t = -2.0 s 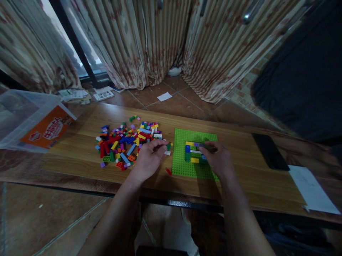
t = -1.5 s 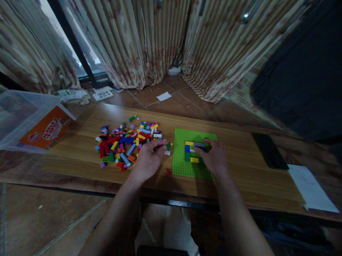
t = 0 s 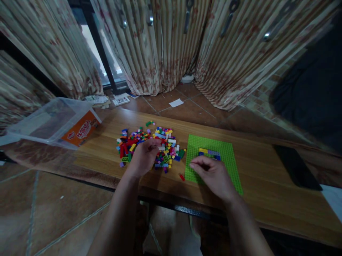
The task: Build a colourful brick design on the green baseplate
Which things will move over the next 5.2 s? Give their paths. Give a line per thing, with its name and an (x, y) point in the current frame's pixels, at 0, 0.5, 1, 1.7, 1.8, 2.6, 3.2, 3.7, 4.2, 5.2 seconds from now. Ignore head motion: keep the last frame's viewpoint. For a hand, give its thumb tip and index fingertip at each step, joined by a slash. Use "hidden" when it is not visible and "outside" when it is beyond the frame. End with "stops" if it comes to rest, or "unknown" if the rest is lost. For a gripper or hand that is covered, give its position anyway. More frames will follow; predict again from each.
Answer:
left hand: (162, 149)/(163, 144) (156, 146)/(157, 142) (156, 146)/(158, 141) (154, 146)/(155, 142) (153, 146)/(155, 142) (148, 149)/(152, 142) (147, 151)/(154, 146) (149, 151)/(153, 145) (146, 150)/(152, 143) (146, 147)/(149, 143)
right hand: (191, 164)/(190, 164) (217, 158)/(219, 159) (216, 158)/(218, 160) (206, 157)/(207, 157) (194, 164)/(195, 164) (180, 162)/(178, 162) (167, 163)/(163, 158) (171, 159)/(163, 156) (177, 159)/(171, 155) (179, 158)/(175, 157)

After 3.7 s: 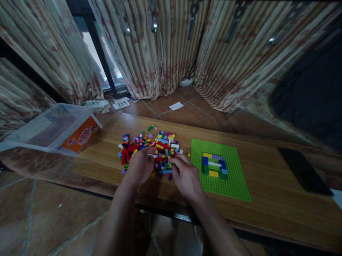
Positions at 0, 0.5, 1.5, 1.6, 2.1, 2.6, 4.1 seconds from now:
lime green brick: hidden hidden (179, 164) (175, 170) stops
left hand: (151, 157)/(155, 151) (148, 156)/(155, 148) (148, 153)/(151, 149) (151, 157)/(153, 153) (155, 159)/(158, 160) (163, 164)/(160, 162) (188, 164)/(188, 166)
right hand: (174, 165)/(166, 162) (181, 165)/(174, 161) (184, 164)/(179, 163) (179, 168)/(175, 168) (178, 167)/(175, 168) (180, 165)/(176, 165) (219, 160)/(217, 159)

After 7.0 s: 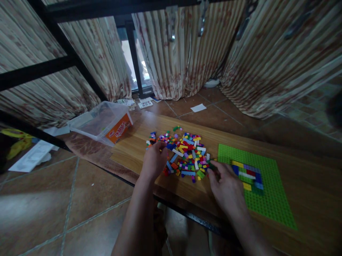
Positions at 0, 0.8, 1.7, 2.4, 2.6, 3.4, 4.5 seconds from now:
left hand: (166, 149)/(168, 147) (168, 150)/(175, 141) (176, 145)/(174, 141) (183, 154)/(186, 149) (179, 155)/(183, 150) (168, 151)/(174, 149) (168, 147)/(171, 143)
right hand: (211, 168)/(210, 162) (210, 164)/(206, 160) (213, 164)/(206, 162) (211, 166)/(205, 163) (210, 166)/(205, 163) (204, 178)/(195, 172) (223, 170)/(220, 163)

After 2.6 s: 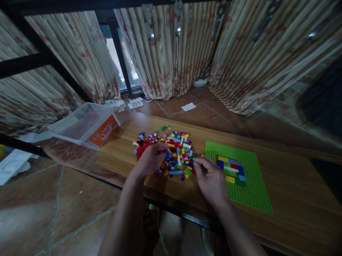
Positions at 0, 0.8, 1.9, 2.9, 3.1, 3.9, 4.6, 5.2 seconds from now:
lime green brick: (188, 172) (187, 173) hidden (228, 163) stops
left hand: (166, 155)/(171, 150) (155, 151)/(162, 149) (156, 148)/(159, 143) (159, 147)/(159, 143) (159, 147)/(159, 144) (159, 147)/(159, 143) (177, 149)/(177, 145) (242, 191)/(233, 171)
right hand: (196, 163)/(191, 162) (191, 176)/(183, 171) (208, 167)/(205, 160) (239, 169)/(239, 171) (233, 170)/(236, 173) (236, 173)/(237, 172) (247, 173)/(245, 174) (250, 170)/(246, 170)

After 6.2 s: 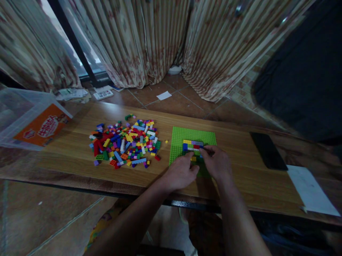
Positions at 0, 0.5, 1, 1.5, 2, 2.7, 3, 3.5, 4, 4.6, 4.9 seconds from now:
left hand: (198, 167)/(197, 156) (199, 168)/(197, 156) (199, 168)/(199, 157) (198, 167)/(199, 159) (197, 168)/(198, 155) (196, 170)/(196, 155) (188, 164)/(187, 152) (190, 166)/(191, 156) (191, 167)/(194, 153) stops
right hand: (201, 149)/(202, 149) (199, 149)/(202, 149) (202, 154)/(198, 152) (202, 153)/(198, 153) (201, 154)/(198, 154) (211, 144)/(210, 144) (204, 146)/(202, 145) (198, 152)/(200, 154) (199, 153)/(199, 154) stops

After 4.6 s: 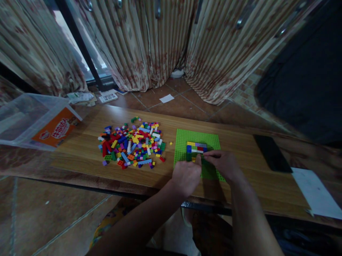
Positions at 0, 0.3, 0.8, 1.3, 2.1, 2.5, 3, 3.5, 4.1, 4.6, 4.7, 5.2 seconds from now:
white brick: hidden hidden hidden hidden hidden hidden hidden hidden (170, 151) (196, 152) stops
left hand: (195, 168)/(200, 155) (195, 167)/(200, 155) (196, 165)/(198, 155) (191, 159)/(192, 149) (126, 139)/(130, 137) (120, 147)/(125, 145) (128, 152)/(126, 146) (134, 150)/(137, 151) (170, 150)/(172, 153) (183, 153)/(187, 150) (184, 155)/(188, 149) (188, 161)/(193, 152)
right hand: (204, 156)/(203, 155) (205, 156)/(203, 156) (205, 156)/(203, 155) (212, 149)/(210, 148) (169, 150)/(166, 150) (149, 158)/(145, 159) (149, 155)/(145, 156) (154, 151)/(149, 146) (174, 153)/(168, 153) (203, 153)/(200, 154) stops

